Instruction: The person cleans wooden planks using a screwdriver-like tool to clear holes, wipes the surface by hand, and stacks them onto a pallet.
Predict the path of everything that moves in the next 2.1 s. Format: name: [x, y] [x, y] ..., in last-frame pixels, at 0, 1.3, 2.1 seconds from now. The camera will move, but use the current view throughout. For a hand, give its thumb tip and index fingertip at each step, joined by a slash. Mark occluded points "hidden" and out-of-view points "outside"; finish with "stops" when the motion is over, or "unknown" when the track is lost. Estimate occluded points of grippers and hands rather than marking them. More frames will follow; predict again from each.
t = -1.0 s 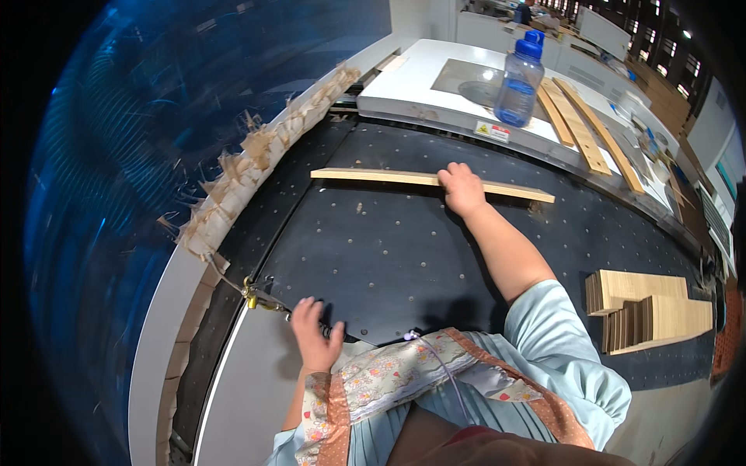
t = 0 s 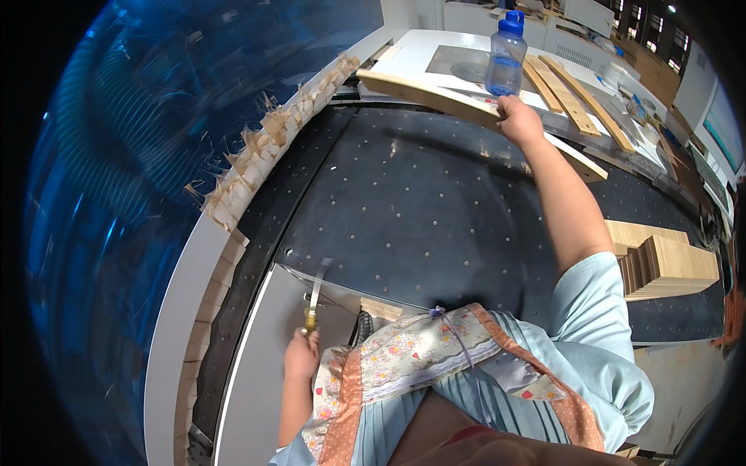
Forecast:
light wooden plank with holes: [490, 113] [424, 162] [425, 168]
air blow gun with thin metal nozzle: [310, 317] [320, 229] [314, 201]
left hand: [319, 333]/[309, 330] [322, 242]/[307, 246] [314, 211]/[301, 218]
right hand: [498, 122]/[497, 113] [407, 160]/[416, 146] [410, 168]/[420, 151]

